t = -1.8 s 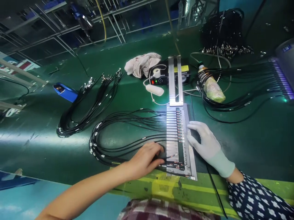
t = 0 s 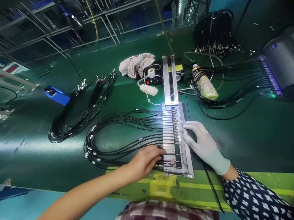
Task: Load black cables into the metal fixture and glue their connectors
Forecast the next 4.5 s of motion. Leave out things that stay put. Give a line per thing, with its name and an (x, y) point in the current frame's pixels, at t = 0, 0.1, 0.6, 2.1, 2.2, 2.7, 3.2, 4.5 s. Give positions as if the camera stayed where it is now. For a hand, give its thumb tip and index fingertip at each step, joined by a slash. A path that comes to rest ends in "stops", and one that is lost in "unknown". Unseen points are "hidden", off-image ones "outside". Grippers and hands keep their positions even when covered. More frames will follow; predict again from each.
black cable with metal connectors: (138, 154) (137, 150) (138, 146) hidden hidden hidden hidden hidden
black cable with metal connectors: hidden hidden hidden (137, 158) (137, 155) (139, 151) (140, 150) hidden
left hand: (159, 157)/(166, 154) (158, 154)/(167, 150) (158, 150)/(168, 145) (159, 156)/(162, 159) (159, 153)/(162, 155) (163, 155)/(170, 151) (164, 158)/(170, 152) (158, 183)/(159, 178)

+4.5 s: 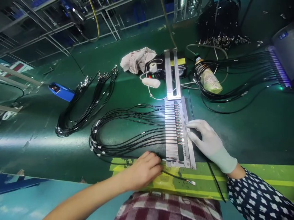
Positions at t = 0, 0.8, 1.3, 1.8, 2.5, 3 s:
black cable with metal connectors: (133, 164) (134, 147) (137, 146) (137, 147) hidden hidden
left hand: (161, 174)/(162, 170) (155, 152)/(165, 145) (160, 152)/(169, 146) (157, 150)/(168, 145) (161, 158)/(164, 156) (162, 161)/(165, 158)
right hand: (191, 131)/(186, 127) (190, 130)/(186, 127) (191, 130)/(187, 128) (190, 130)/(187, 128) (192, 137)/(188, 134) (192, 136)/(188, 134)

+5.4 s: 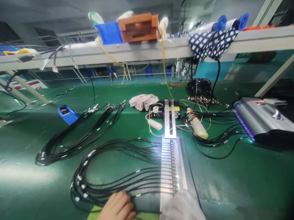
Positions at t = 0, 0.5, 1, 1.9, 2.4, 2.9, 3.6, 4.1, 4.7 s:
black cable with metal connectors: hidden (114, 209) (114, 209) (114, 209) (118, 211) (121, 203) stops

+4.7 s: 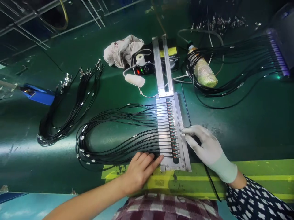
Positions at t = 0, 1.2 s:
left hand: (151, 166)/(162, 157) (153, 164)/(157, 148)
right hand: (187, 135)/(183, 133) (213, 60)/(214, 62)

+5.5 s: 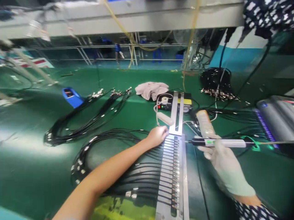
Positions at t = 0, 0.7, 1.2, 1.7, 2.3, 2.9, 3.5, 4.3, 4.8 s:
black glue dispenser pen: (216, 142) (206, 156) (204, 155) (204, 155) (202, 155) (203, 155) stops
right hand: (212, 140)/(204, 135) (189, 150)/(189, 145) stops

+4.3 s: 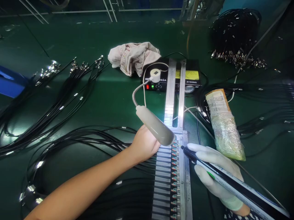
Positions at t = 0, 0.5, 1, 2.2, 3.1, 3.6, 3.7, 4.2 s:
black glue dispenser pen: (226, 179) (227, 181) (229, 185) (229, 187) (226, 182) (231, 192) (229, 191) (229, 190)

